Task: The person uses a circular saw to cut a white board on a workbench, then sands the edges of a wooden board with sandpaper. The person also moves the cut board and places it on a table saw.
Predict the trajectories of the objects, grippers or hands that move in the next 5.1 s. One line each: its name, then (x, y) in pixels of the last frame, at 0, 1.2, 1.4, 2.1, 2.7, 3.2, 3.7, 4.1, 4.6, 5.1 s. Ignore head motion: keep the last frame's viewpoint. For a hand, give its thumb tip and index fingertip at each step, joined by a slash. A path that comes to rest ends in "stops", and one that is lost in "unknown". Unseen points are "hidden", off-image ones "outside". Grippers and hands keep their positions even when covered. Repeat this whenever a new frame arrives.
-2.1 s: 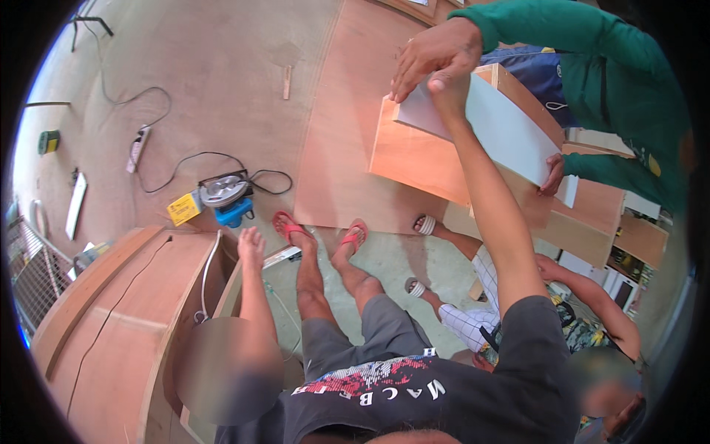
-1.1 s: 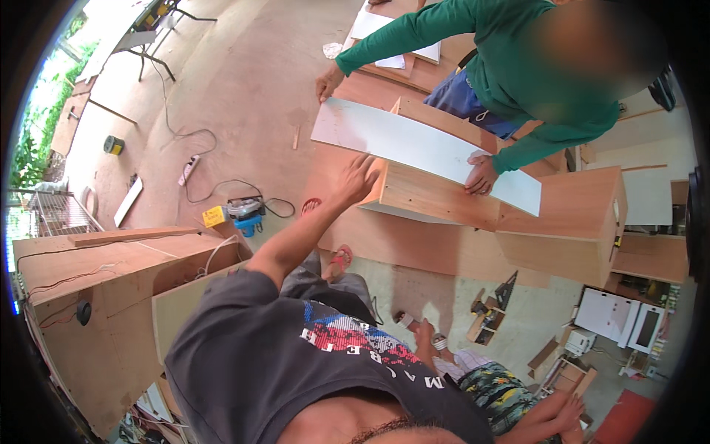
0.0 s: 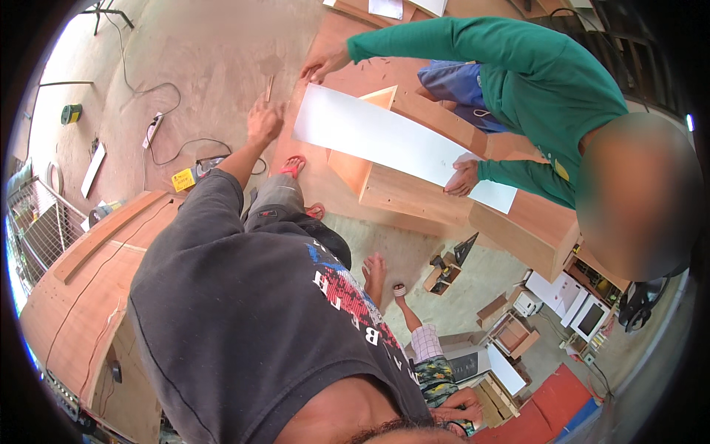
long plywood board with one white face: (402, 142) (410, 143) (413, 145) (413, 144) (406, 149) (406, 153) (397, 158) (396, 166) (397, 171) (416, 168)
left hand: (284, 106)/(276, 95) (297, 69)/(299, 73) (296, 67)/(297, 73) (292, 75)/(288, 79) (289, 86)/(287, 88) (304, 87)/(297, 94) (294, 112)/(289, 115) (298, 122)/(290, 129) (280, 108)/(279, 108) (309, 119)/(303, 121)
right hand: (377, 253)/(374, 254) (330, 262)/(328, 260) (324, 272)/(321, 271) (322, 282)/(321, 282) (336, 281)/(339, 280) (345, 273)/(347, 271) (343, 249)/(340, 249) (354, 177)/(341, 178) (345, 176)/(332, 175) (343, 165)/(330, 165)

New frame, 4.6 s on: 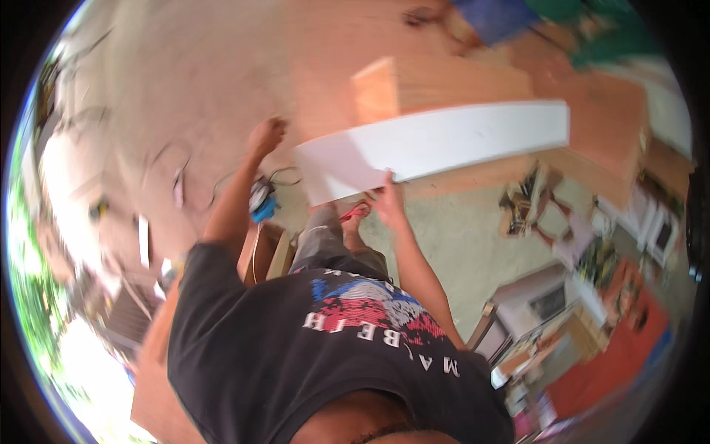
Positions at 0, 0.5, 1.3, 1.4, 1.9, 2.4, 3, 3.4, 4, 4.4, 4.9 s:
long plywood board with one white face: (438, 140) (470, 142) (462, 176) (459, 187) (464, 146) (453, 134) (441, 158) (444, 160) (462, 164) stops
left hand: (284, 129)/(283, 129) (319, 130)/(314, 132) (304, 165)/(306, 173) (303, 177)/(303, 184) (263, 147)/(274, 142) (270, 136)/(268, 138) (259, 127)/(254, 131) (263, 131)/(257, 142) (393, 167)/(372, 154) (479, 312)/(478, 305) (445, 317)/(448, 310)
right hand: (385, 170)/(372, 171) (378, 160)/(365, 162) (338, 198)/(334, 204) (337, 196)/(331, 206) (355, 122)/(358, 135) (421, 211)/(418, 215) (428, 254)/(419, 256) (416, 260)/(408, 260) (420, 284)/(413, 281) (433, 325)/(434, 313) (405, 385)/(414, 378)

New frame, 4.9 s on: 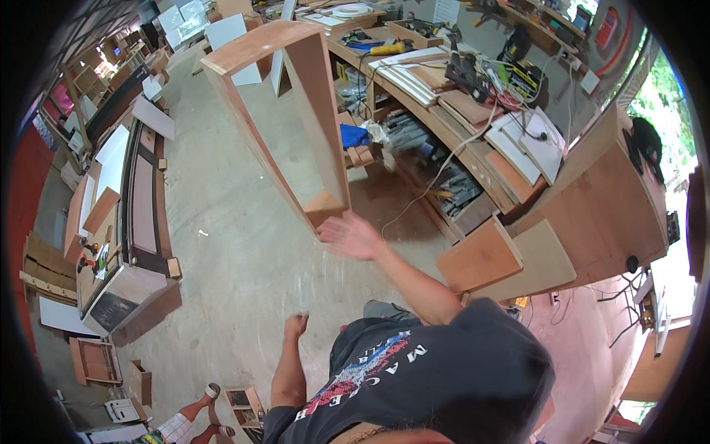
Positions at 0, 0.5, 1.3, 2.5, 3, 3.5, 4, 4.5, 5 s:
dark gray sandpaper: hidden hidden hidden hidden hidden (422, 15) (342, 44) (263, 101) (202, 189)
left hand: (304, 315)/(300, 319) (288, 349)/(286, 354) (210, 212)/(212, 215) (261, 89)/(261, 94) (249, 95)/(248, 98) (249, 98)/(249, 102) (323, 43)/(331, 39) (264, 88)/(269, 88) (203, 178)/(205, 190)
right hand: (346, 212)/(327, 225) (421, 269)/(426, 275) (338, 197)/(337, 197) (314, 148)/(311, 151) (405, 30)/(415, 31) (418, 18)/(427, 19) (341, 46)/(348, 48) (269, 112)/(273, 114) (194, 188)/(199, 197)

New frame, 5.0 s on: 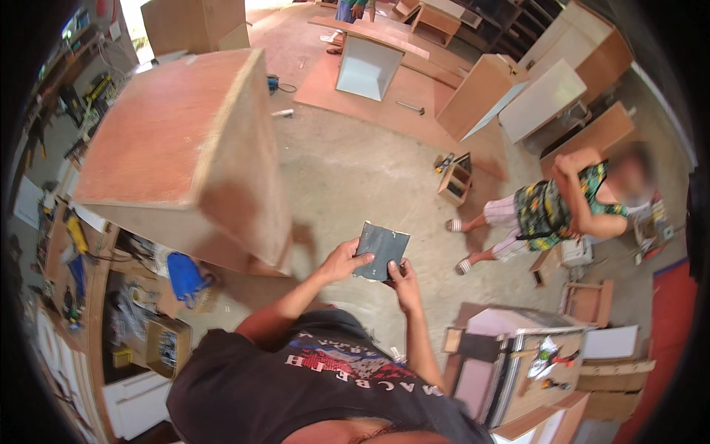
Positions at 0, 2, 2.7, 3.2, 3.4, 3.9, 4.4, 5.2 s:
dark gray sandpaper: (380, 252) (396, 42) (389, 51) (422, 60) (395, 54) (401, 54) (411, 58) (427, 65)
left hand: (373, 257)/(377, 246) (399, 34)/(402, 40) (396, 52)/(385, 49) (428, 63)/(416, 56) (400, 55)/(390, 50) (406, 56)/(397, 49) (383, 44)/(374, 41) (431, 65)/(421, 58)
right hand: (391, 261)/(390, 259) (402, 43)/(400, 45) (391, 46)/(388, 40) stops

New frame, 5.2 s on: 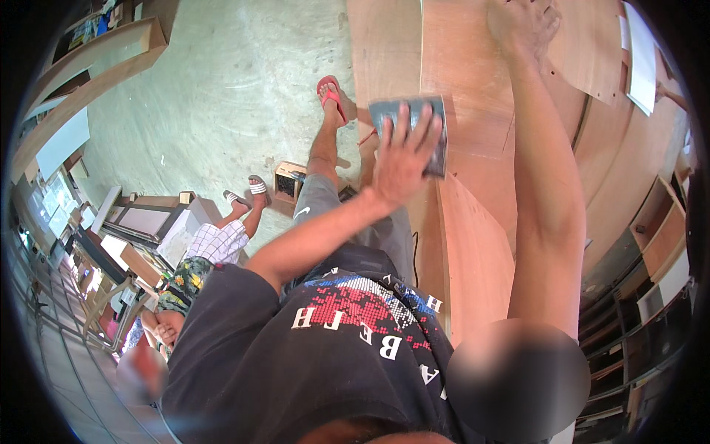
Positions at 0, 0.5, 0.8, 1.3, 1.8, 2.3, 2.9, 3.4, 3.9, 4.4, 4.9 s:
dark gray sandpaper: (408, 135) (413, 132) (408, 81) (430, 63) outside outside outside hidden hidden hidden outside
left hand: (430, 153)/(436, 109) (426, 153)/(447, 110) (431, 104)/(448, 59) (472, 104)/(470, 47) outside (460, 3)/outside outside unknown
right hand: outside outside outside outside outside outside (504, 9)/outside (505, 9)/outside (509, 2)/outside (507, 9)/outside (495, 13)/outside

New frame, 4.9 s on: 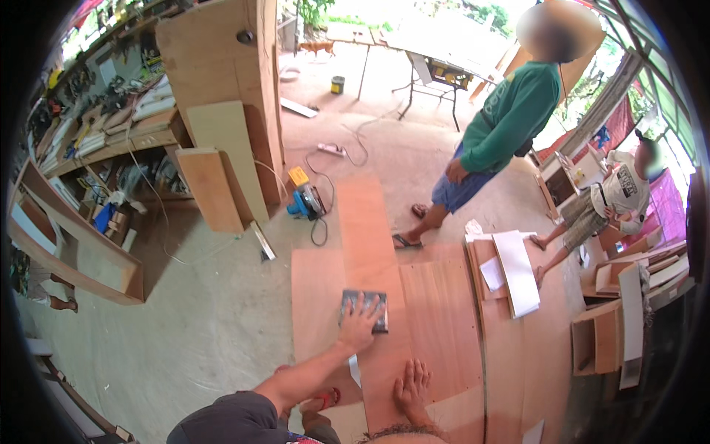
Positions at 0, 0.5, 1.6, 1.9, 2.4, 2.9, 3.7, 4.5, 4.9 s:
dark gray sandpaper: (364, 311) (367, 321) (350, 206) (353, 280) (359, 279) (359, 264) (344, 189) (360, 268) (349, 162)
left hand: (377, 330)/(388, 305) (371, 337)/(386, 310) (359, 227)/(353, 202) (361, 289)/(359, 261) (365, 289)/(376, 259) (368, 274)/(376, 245) (359, 210)/(355, 185) (359, 283)/(377, 256) (352, 171)/(353, 160)
right hand: (400, 382)/(414, 364) (409, 335)/(423, 331) (406, 339)/(421, 334) (406, 340)/(423, 334) (402, 342)/(421, 336) (403, 341)/(421, 335) (402, 342)/(419, 335) (401, 343)/(418, 336) (396, 323)/(415, 324)

